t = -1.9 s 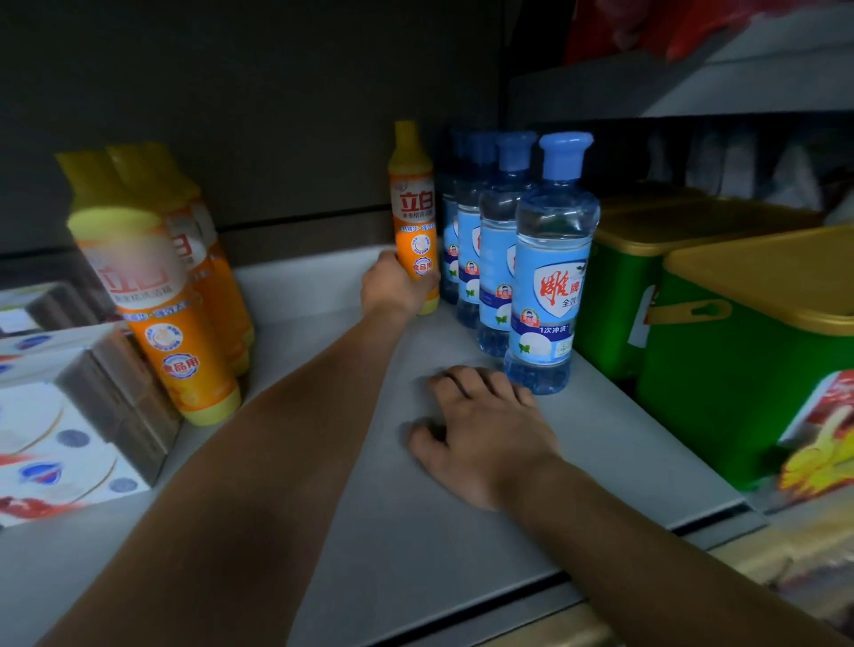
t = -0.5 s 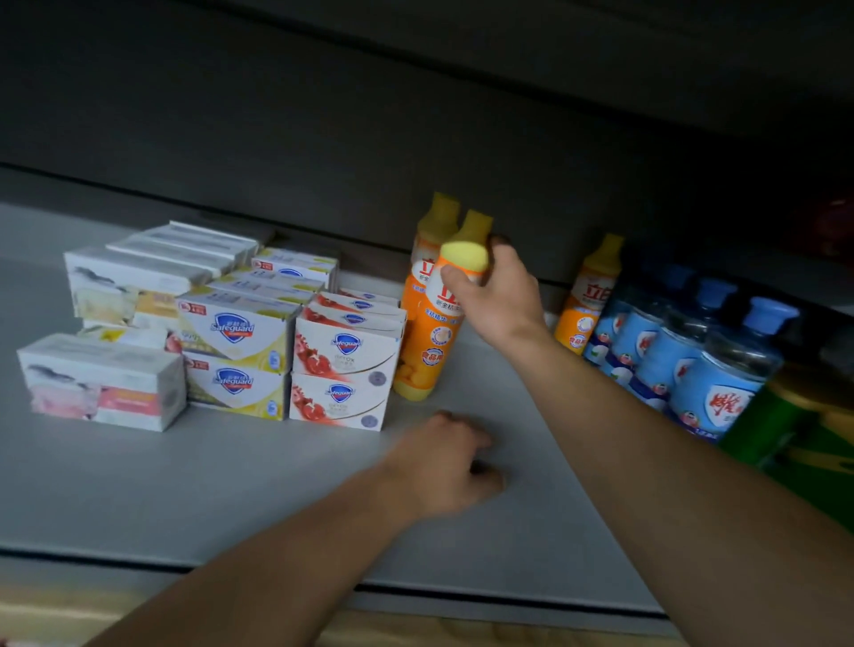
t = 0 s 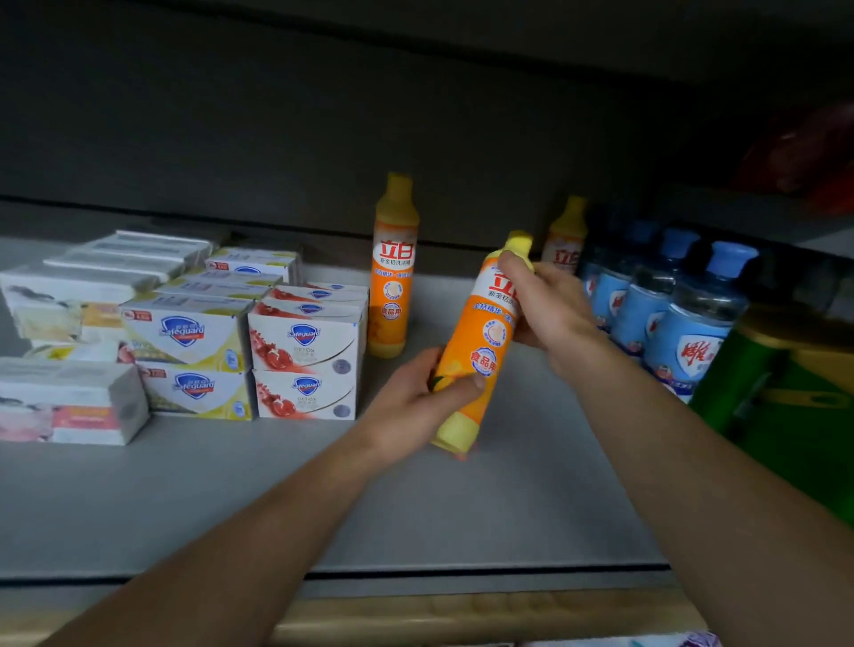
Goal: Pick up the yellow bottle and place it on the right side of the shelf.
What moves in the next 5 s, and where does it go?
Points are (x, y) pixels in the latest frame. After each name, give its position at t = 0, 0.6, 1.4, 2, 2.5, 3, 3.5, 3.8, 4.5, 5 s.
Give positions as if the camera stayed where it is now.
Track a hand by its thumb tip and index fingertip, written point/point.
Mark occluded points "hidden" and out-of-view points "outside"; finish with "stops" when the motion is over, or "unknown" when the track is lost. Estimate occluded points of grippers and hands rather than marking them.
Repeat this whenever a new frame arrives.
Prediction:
yellow dish soap bottle: (483, 340) (496, 355) (479, 366) (476, 370) (504, 334) (495, 329) (545, 324) (593, 305) (603, 291) (588, 277)
left hand: (487, 378)/(477, 358) (485, 379)/(491, 384) (469, 356)/(485, 389) (471, 369)/(494, 393) (487, 408)/(480, 351) (482, 394)/(461, 344) (521, 380)/(496, 338) (568, 352)/(540, 327) (580, 333)/(551, 311) (507, 408)/(505, 395)
right hand: (501, 251)/(500, 276) (522, 275)/(517, 291) (500, 297)/(489, 316) (502, 302)/(488, 324) (527, 282)/(532, 242) (563, 423)/(560, 398) (582, 451)/(579, 419) stops

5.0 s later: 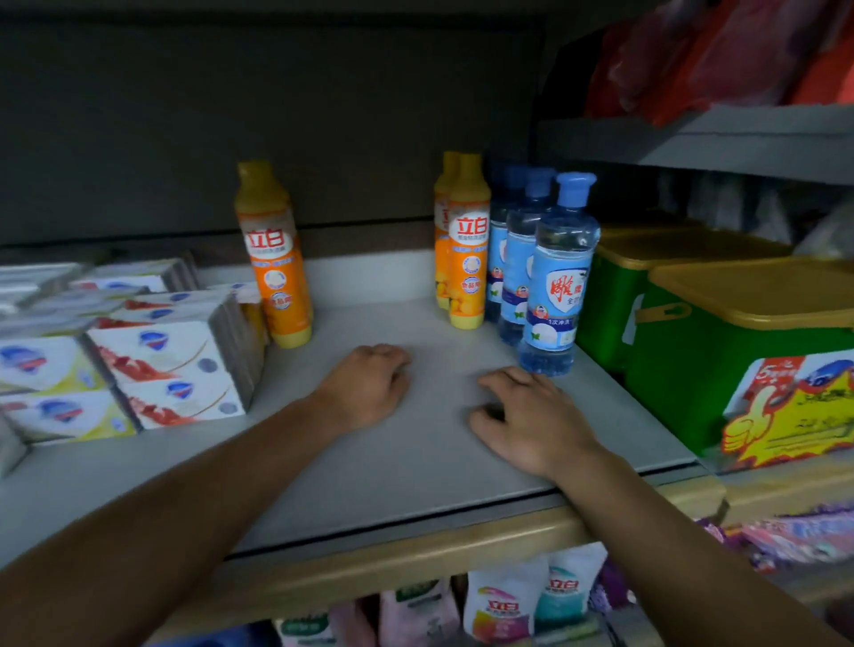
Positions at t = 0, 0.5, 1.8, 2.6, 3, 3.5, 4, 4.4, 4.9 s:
yellow dish soap bottle: (275, 256) (275, 256) (363, 337) (370, 295) (344, 325) (350, 324) (342, 345) (361, 296) (369, 307)
left hand: (404, 375)/(406, 363) (358, 402)/(361, 377) (329, 340)/(357, 371) (349, 363)/(320, 317) (295, 331)/(345, 354) (336, 358)/(335, 337) (313, 340)/(360, 363) (352, 375)/(362, 333) (354, 394)/(363, 369)
right hand: (472, 406)/(476, 378) (356, 311)/(366, 293) (366, 253)/(368, 288) (380, 239)/(413, 227) (388, 269)/(368, 278) (373, 258)/(390, 264) (363, 270)/(357, 291) (322, 258)/(361, 214) (347, 356)/(376, 307)

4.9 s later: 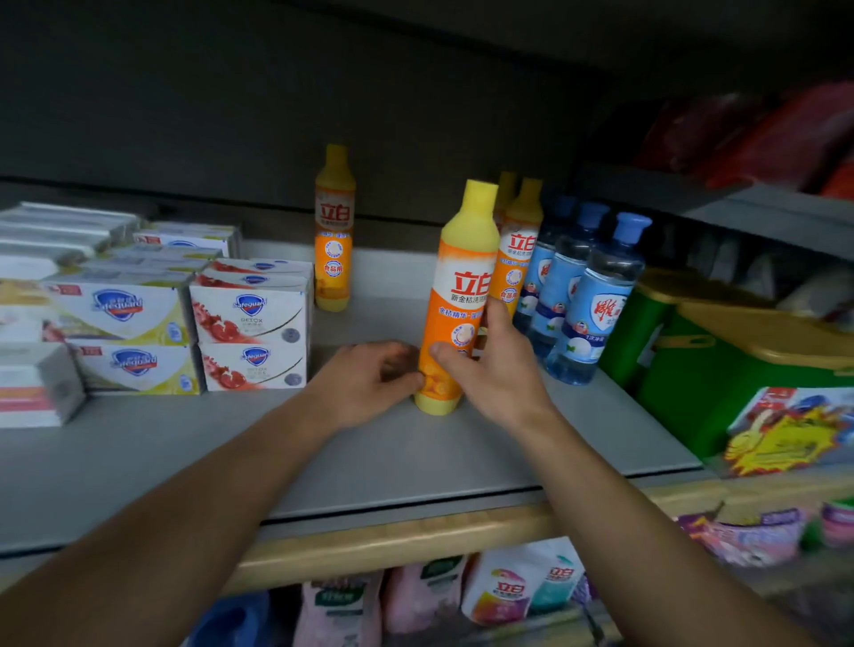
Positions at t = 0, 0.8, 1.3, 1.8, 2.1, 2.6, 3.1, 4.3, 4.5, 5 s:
yellow dish soap bottle: (458, 302) (532, 289) (535, 277) (537, 272) (538, 272) (544, 257) stops
yellow dish soap bottle: (334, 229) (334, 229) (334, 229) (334, 229) (334, 229) (334, 229) (333, 229) (419, 336) (421, 324) (413, 268)
left hand: (421, 379)/(425, 358) (426, 406)/(414, 371) (428, 406)/(414, 372) (429, 406)/(413, 373) (431, 404)/(414, 370) (413, 398)/(403, 368) (407, 376)/(387, 364) (420, 317)/(431, 342) (416, 331)/(432, 333) (413, 315)/(401, 289)
right hand: (428, 343)/(458, 303) (501, 348)/(532, 352) (509, 336)/(537, 344) (514, 332)/(535, 344) (515, 333)/(535, 348) (408, 270)/(420, 263) (317, 187)/(340, 174) (420, 260)/(422, 293) (439, 246)/(417, 273) (410, 185)/(429, 201)

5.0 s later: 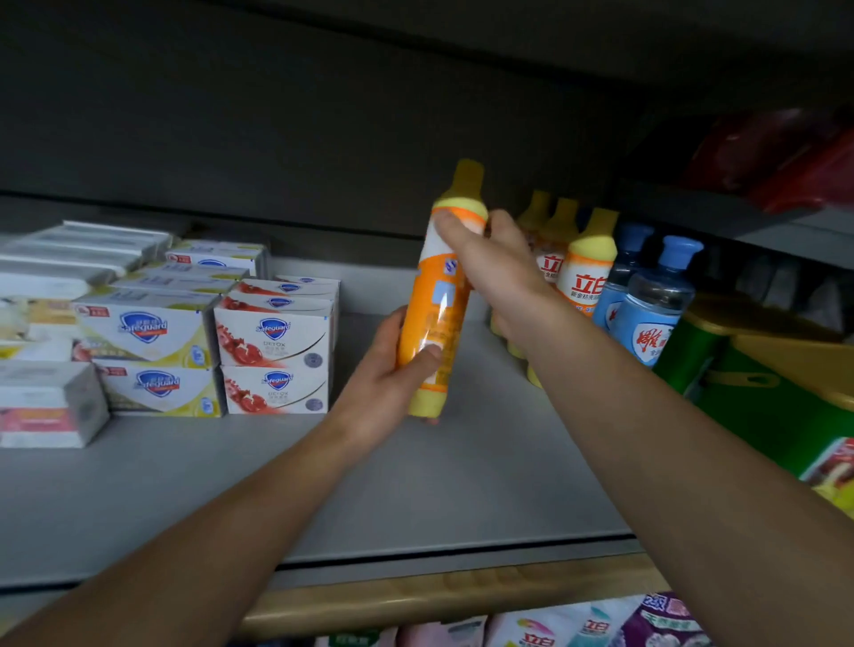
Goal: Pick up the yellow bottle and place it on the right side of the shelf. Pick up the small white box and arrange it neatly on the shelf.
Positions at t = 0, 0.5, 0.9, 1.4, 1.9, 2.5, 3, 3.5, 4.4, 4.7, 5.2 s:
yellow dish soap bottle: (442, 292) (453, 310) (443, 336) (456, 329) (472, 339) (506, 337) (602, 325) (607, 318) (601, 316) stops
left hand: (442, 344)/(428, 314) (433, 329)/(464, 348) (441, 342)/(469, 363) (462, 376)/(469, 361) (482, 424)/(462, 364) (515, 381)/(481, 335) (603, 369)/(565, 324) (608, 365)/(568, 319) (593, 390)/(553, 358) (551, 429)/(526, 398) (315, 528)/(281, 490)
right hand: (442, 207)/(460, 222) (450, 216)/(465, 236) (458, 254)/(453, 274) (463, 247)/(461, 241) (487, 303)/(497, 245) (615, 466)/(624, 439) (620, 466)/(627, 442) (623, 467)/(629, 443) (624, 467)/(629, 442) (625, 468)/(626, 441) (425, 438)/(430, 405)

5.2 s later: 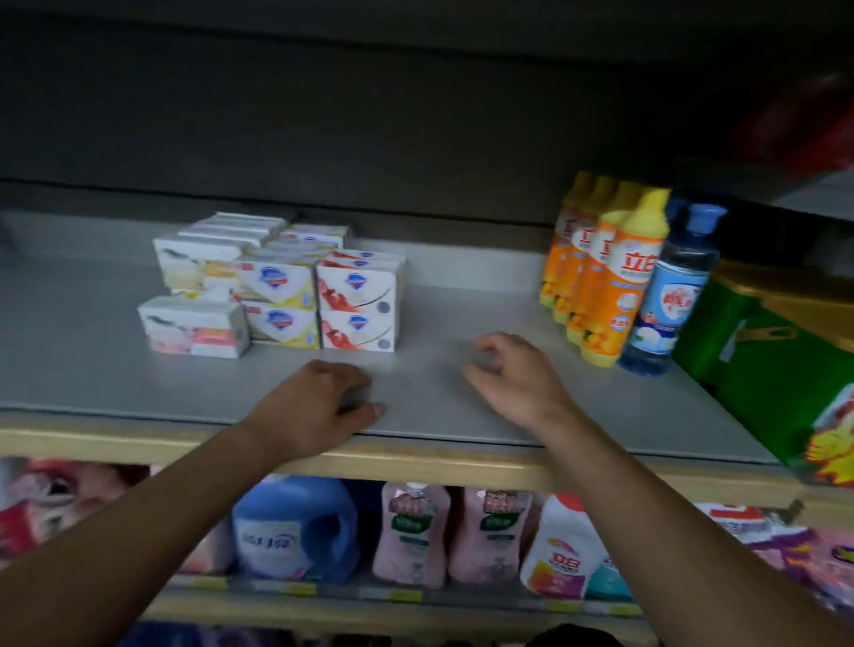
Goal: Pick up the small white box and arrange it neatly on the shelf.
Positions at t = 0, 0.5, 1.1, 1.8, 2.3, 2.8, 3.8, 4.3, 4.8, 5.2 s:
white and red soap box: (358, 285) (359, 284) (390, 357) (468, 367) (460, 363) (462, 358) (510, 302) (520, 292) (522, 283) (514, 283)
left hand: (384, 408)/(362, 394) (342, 403)/(320, 407) (366, 357)/(371, 336) (428, 331)/(428, 376) (429, 363)/(429, 335) (440, 372)/(437, 342) (496, 305)/(491, 277) (528, 318)/(517, 280) (536, 304)/(520, 271) (508, 350)/(502, 328)
right hand: (466, 366)/(473, 346) (379, 305)/(385, 253) (408, 376)/(407, 313) (504, 352)/(488, 366) (487, 380)/(487, 353) (493, 376)/(497, 336) (547, 390)/(557, 371) stops

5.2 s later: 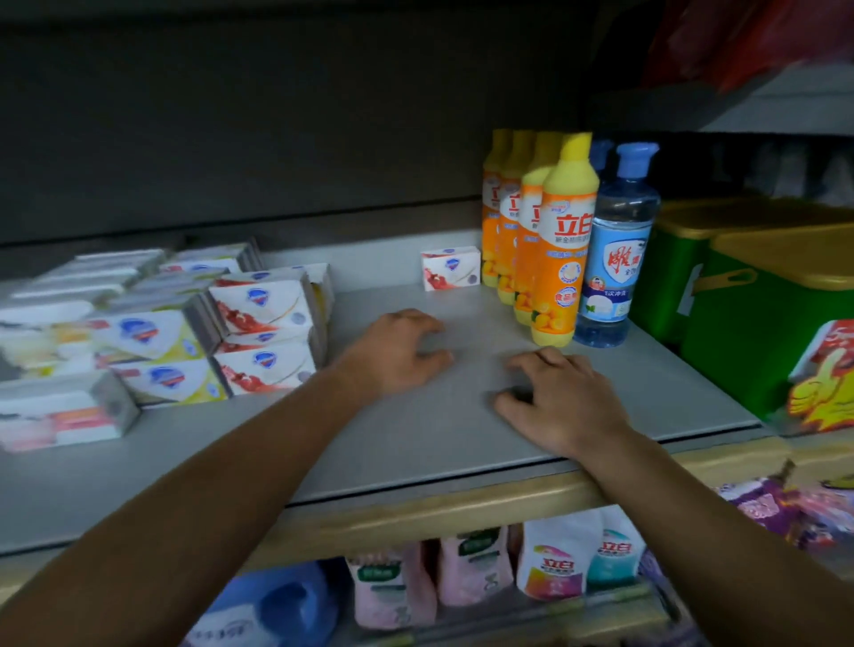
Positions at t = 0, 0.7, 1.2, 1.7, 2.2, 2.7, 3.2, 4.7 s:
white and red soap box: (266, 364) (264, 365) (270, 367) (307, 398) (355, 383) (346, 397) (340, 402) (458, 307)
left hand: (448, 353)/(439, 326) (240, 454)/(233, 420) (231, 449)/(227, 429) (279, 402)/(266, 367) (289, 364)/(305, 412) (309, 385)/(307, 369) (301, 393)/(304, 383) (446, 306)/(443, 279)
right hand: (495, 391)/(506, 359) (288, 377)/(289, 323) (298, 366)/(296, 326) (338, 394)/(329, 363) (395, 364)/(390, 381) (382, 395)/(389, 351) (374, 418)/(372, 375) (492, 392)/(502, 361)

